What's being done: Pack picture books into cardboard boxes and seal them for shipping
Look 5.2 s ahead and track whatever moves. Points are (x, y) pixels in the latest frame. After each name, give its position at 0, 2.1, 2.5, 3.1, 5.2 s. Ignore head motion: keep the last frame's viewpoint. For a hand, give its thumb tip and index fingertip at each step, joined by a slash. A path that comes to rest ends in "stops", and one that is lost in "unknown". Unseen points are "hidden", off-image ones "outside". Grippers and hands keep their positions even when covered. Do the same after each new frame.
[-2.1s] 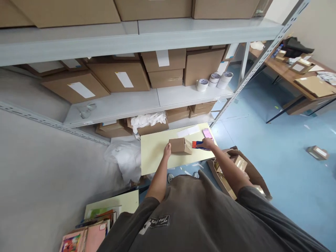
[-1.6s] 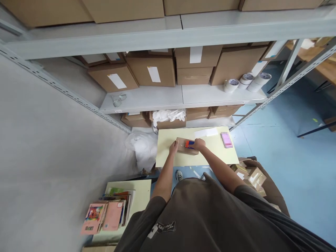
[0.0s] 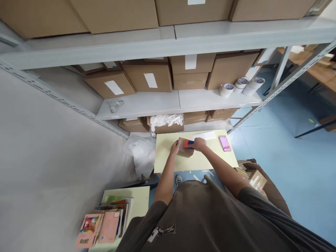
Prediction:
small brown cardboard box: (184, 148) (192, 145) (185, 143) stops
orange and blue tape dispenser: (190, 144) (217, 155) stops
white shipping label: (198, 137) (198, 137) (198, 137) (198, 137) (208, 137)
left hand: (179, 141)/(180, 142) (186, 143)/(186, 142) (184, 151)/(179, 146) (189, 142)/(189, 137) (216, 137)/(214, 136)

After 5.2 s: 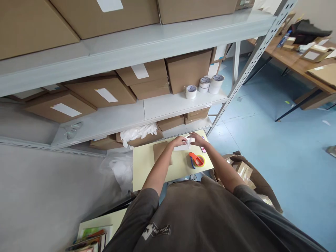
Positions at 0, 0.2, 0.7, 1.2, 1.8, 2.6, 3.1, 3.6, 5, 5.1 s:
white shipping label: (182, 145) (181, 145) (183, 143) (169, 149) (151, 150) (160, 157) (164, 158) (170, 156) (174, 159) (173, 159)
left hand: (187, 144)/(187, 143) (186, 145)/(185, 145) (187, 140)/(187, 136) (169, 152)/(167, 152) (157, 157)/(158, 155) (162, 157)/(161, 154) (162, 155)/(165, 155) (167, 155)/(168, 153) (172, 158)/(172, 155) (171, 158)/(171, 156)
right hand: (190, 143)/(187, 138) (188, 144)/(189, 143) (193, 139)/(194, 140) (169, 147)/(166, 144) (161, 157)/(163, 158) (160, 157)/(161, 158) (163, 156)/(164, 157) (167, 155)/(169, 157) (171, 158)/(172, 159) (170, 158)/(172, 160)

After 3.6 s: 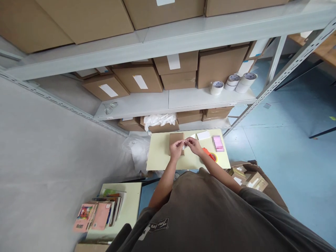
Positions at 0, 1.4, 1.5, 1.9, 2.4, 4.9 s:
white shipping label: (186, 143) (190, 146) (190, 145) (189, 145) (188, 139) (141, 137)
left hand: (184, 141)/(185, 141) (189, 144)/(188, 143) (187, 144)/(187, 143) (187, 145)/(187, 143) (183, 141)/(185, 141) (139, 137)/(143, 143)
right hand: (185, 141)/(185, 143) (187, 144)/(188, 146) (187, 144)/(188, 147) (186, 144)/(187, 146) (188, 143)/(189, 145) (156, 125)/(158, 123)

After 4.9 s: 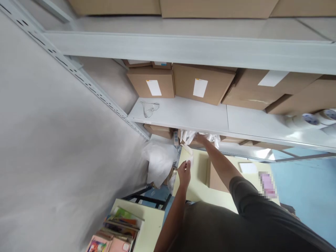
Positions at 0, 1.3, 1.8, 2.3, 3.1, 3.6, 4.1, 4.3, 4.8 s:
small brown cardboard box: (218, 176) (218, 176) (218, 176) (218, 176) (218, 176) (212, 168) (205, 165) (217, 166) (308, 229)
white shipping label: (190, 160) (225, 171) (226, 176) (221, 172) (219, 170) (211, 169) hidden hidden hidden
left hand: (189, 161)/(190, 169) (223, 180)/(216, 174) (220, 180)/(220, 184) (216, 176)/(216, 179) (219, 176)/(219, 166) (212, 173)/(208, 163) (209, 178)/(200, 164) (226, 187)/(215, 166) outside/(331, 238)
right hand: (194, 138)/(195, 136) (230, 177)/(224, 179) (227, 182)/(228, 184) (225, 178)/(226, 178) (222, 180)/(220, 172) (219, 181)/(218, 173) (211, 179)/(212, 172) (227, 185)/(230, 176) outside

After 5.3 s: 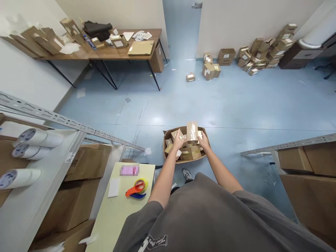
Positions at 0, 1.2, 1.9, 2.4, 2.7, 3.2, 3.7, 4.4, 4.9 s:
orange and blue tape dispenser: (137, 189) (137, 189) (141, 187) (140, 187) (120, 202) (88, 238) (67, 250) (51, 225) (23, 219)
right hand: (197, 135)/(199, 130) (112, 214)/(106, 206) (139, 196)/(143, 190) (143, 192)/(140, 186) (125, 207)/(122, 203) outside outside (45, 234)/(32, 238) (19, 223)/(4, 230)

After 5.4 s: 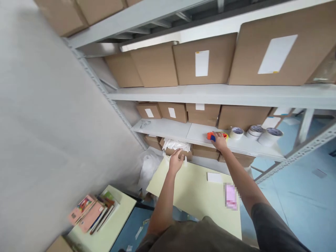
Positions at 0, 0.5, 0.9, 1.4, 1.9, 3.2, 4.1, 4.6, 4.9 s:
small pink picture book: (90, 217) (90, 217) (90, 217) (90, 217) (91, 225) (153, 178) (178, 165) (176, 160) (178, 160)
left hand: (184, 155)/(184, 149) (155, 184)/(156, 176) (128, 208)/(129, 199) (87, 231)/(87, 223) (83, 233)/(85, 235) (146, 183)/(149, 179) (173, 168)/(174, 162) (170, 164)/(176, 158) (176, 165)/(177, 158)
right hand: (212, 139)/(212, 133) (175, 166)/(174, 160) (148, 191)/(146, 186) (104, 211)/(102, 205) (105, 225)/(101, 223) (158, 173)/(161, 171) (178, 172)/(183, 165) (178, 167)/(183, 161) (176, 168)/(179, 162)

